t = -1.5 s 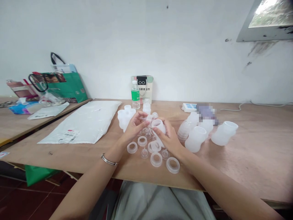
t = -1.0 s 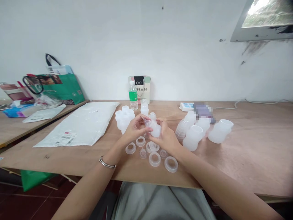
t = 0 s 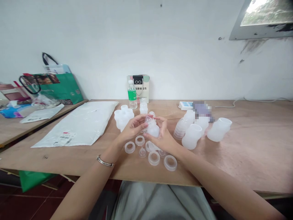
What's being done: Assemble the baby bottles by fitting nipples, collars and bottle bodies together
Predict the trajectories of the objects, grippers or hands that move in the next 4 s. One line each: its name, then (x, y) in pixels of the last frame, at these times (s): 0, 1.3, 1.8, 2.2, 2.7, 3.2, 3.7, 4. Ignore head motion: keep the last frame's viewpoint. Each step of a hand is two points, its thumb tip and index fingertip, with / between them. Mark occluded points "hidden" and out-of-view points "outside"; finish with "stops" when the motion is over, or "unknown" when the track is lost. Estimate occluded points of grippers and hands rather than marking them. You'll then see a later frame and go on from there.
clear nipple top with long spout: (148, 121) (149, 119) (145, 117) (143, 115) (139, 119) (140, 116) (140, 117) (141, 118)
left hand: (150, 124)/(153, 117) (151, 124)/(152, 116) (143, 118)/(146, 111) (143, 118)/(145, 108) (149, 122)/(140, 118) (145, 121)/(144, 111) (146, 124)/(146, 114) (143, 125)/(149, 114)
right hand: (145, 135)/(153, 120) (146, 131)/(153, 123) (148, 132)/(147, 129) (149, 130)/(151, 121) (152, 130)/(151, 121) (149, 132)/(154, 119) (150, 134)/(154, 121) (155, 128)/(151, 126)

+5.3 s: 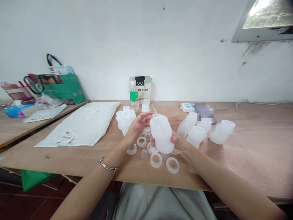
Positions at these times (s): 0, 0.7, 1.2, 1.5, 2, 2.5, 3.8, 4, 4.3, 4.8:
frosted baby bottle body: (162, 135) (163, 135) (154, 136) (154, 133) (154, 133) (157, 127) (166, 118) (167, 118) (166, 115) (166, 115)
clear nipple top with long spout: (156, 116) (155, 115) (139, 123) (141, 117) (142, 118) (146, 119) (168, 109) stops
right hand: (172, 138)/(151, 126) (171, 138)/(151, 124) (151, 137)/(148, 129) (152, 134)/(150, 125) (152, 138)/(149, 123) (151, 143)/(152, 124) (187, 142)/(192, 131) (182, 138)/(183, 130) (170, 129)/(167, 125) (155, 136)/(154, 137)

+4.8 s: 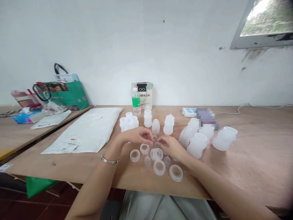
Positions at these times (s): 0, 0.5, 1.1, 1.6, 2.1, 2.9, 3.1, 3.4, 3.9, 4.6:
translucent collar ring: (145, 149) (146, 148) (159, 134) (163, 135) (166, 135) (168, 137) (167, 136) (167, 137) (166, 138) (166, 140)
clear nipple with long spout: (157, 144) (160, 140) (164, 134) (164, 135) (164, 134) (166, 136) (164, 136) (163, 136) (162, 138) (162, 140)
left hand: (152, 146)/(152, 144) (145, 156)/(146, 146) (164, 139)/(162, 129) (167, 142)/(163, 130) (166, 142)/(161, 128) (160, 138)/(164, 137) (160, 136)/(162, 135) (160, 138)/(161, 138) (158, 136)/(158, 137) (159, 139)/(159, 141)
right hand: (158, 143)/(157, 144) (162, 141)/(161, 138) (167, 135)/(164, 128) (169, 138)/(166, 135) (167, 143)/(172, 135) (165, 143)/(171, 131) (164, 143)/(166, 131) (164, 144)/(166, 131) (166, 145)/(166, 134) (165, 145)/(166, 134)

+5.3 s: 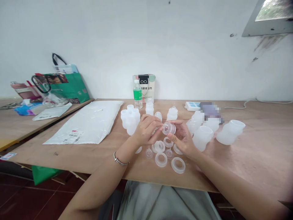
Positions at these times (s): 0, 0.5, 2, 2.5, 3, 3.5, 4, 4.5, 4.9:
translucent collar ring: (169, 129) (171, 127) (171, 129) (172, 128) (170, 127) (160, 115) (169, 127) (167, 127) (170, 132)
clear nipple with long spout: (166, 128) (170, 124) (175, 125) (176, 124) (175, 124) (163, 110) (173, 124) (172, 124) (174, 127)
frosted baby bottle body: (131, 125) (131, 125) (156, 142) (157, 140) (157, 137) (151, 126) (156, 133) (154, 135) (157, 140)
left hand: (162, 129)/(163, 127) (131, 110)/(124, 113) (161, 141)/(166, 133) (163, 140)/(164, 131) (163, 140)/(162, 129) (154, 125)/(152, 118) (161, 135)/(161, 127) (162, 137)/(161, 127) (163, 147)/(165, 128)
right hand: (168, 134)/(170, 125) (168, 129)/(172, 120) (171, 134)/(165, 123) (173, 134)/(167, 125) (173, 137)/(166, 120) (176, 129)/(169, 121) (173, 133)/(168, 117) (167, 131)/(165, 121) (166, 138)/(165, 124)

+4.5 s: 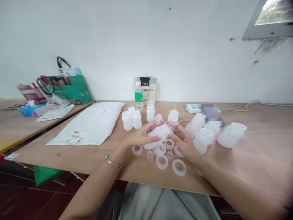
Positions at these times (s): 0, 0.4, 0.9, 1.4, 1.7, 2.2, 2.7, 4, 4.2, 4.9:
translucent collar ring: (168, 129) (171, 134) (206, 142) (194, 143) (196, 166) (194, 164) (185, 156) (170, 150) (170, 152) (168, 158)
clear nipple with long spout: (173, 126) (175, 130) (214, 138) (198, 140) (200, 162) (197, 159) (186, 152) (171, 146) hidden hidden
frosted baby bottle body: (156, 137) (158, 142) (186, 152) (183, 152) (190, 178) (186, 176) (181, 171) (172, 162) (174, 164) (169, 165)
clear dome bottle cap: (159, 117) (159, 117) (159, 117) (159, 117) (159, 117) (159, 117) (160, 119) (174, 151) (177, 155) (168, 156)
left hand: (163, 139)/(162, 129) (164, 149)/(166, 131) (192, 167)/(183, 133) (188, 168)/(180, 142) (204, 212)/(207, 184) (194, 200)/(193, 169) (164, 119)/(161, 112) (183, 153)/(184, 145) (187, 153)/(191, 156) (179, 171)/(183, 148)
right hand: (168, 134)/(166, 124) (167, 141)/(166, 126) (189, 143)/(199, 128) (181, 142)/(181, 140) (188, 172)/(182, 160) (185, 172)/(177, 155) (174, 160)/(178, 156) (162, 173)/(166, 149) (163, 172)/(165, 151) (162, 174)/(168, 149)

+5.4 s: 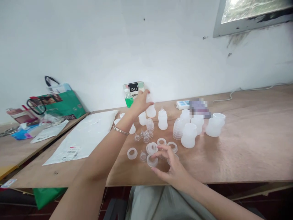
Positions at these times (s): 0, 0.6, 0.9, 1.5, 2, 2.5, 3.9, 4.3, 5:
translucent collar ring: (149, 101) (152, 111) (152, 111) (152, 111) (152, 111) (152, 111) (152, 111) (152, 111) hidden
frosted baby bottle body: (151, 109) (153, 118) (153, 118) (153, 118) (153, 118) (153, 118) (153, 118) (153, 118) hidden
clear dome bottle cap: (148, 97) (151, 107) stops
translucent collar ring: (132, 153) (132, 153) (132, 153) (140, 151) (143, 157) (156, 159) (155, 162) (158, 159) (152, 121)
clear nipple with long spout: (143, 156) (143, 156) (143, 156) hidden hidden (155, 156) (153, 160) (159, 157) (153, 117)
frosted baby bottle body: (118, 123) (118, 123) (118, 123) (118, 123) (118, 123) (118, 123) (118, 123) (120, 128) (142, 126)
left hand: (152, 104)/(150, 95) (156, 106)/(147, 96) (143, 142)/(141, 137) (144, 155)/(142, 148) (144, 155)/(148, 154) (154, 154)/(157, 154) (147, 156)/(150, 159) (124, 128)/(115, 122) (147, 132)/(142, 119)
right hand: (154, 169)/(157, 151) (157, 163)/(155, 161) (161, 160)/(157, 161) (161, 161)/(157, 162) (160, 161)/(157, 163) (154, 169)/(155, 147) (155, 170)/(152, 156) (157, 164)/(159, 154) (150, 123)/(155, 114)

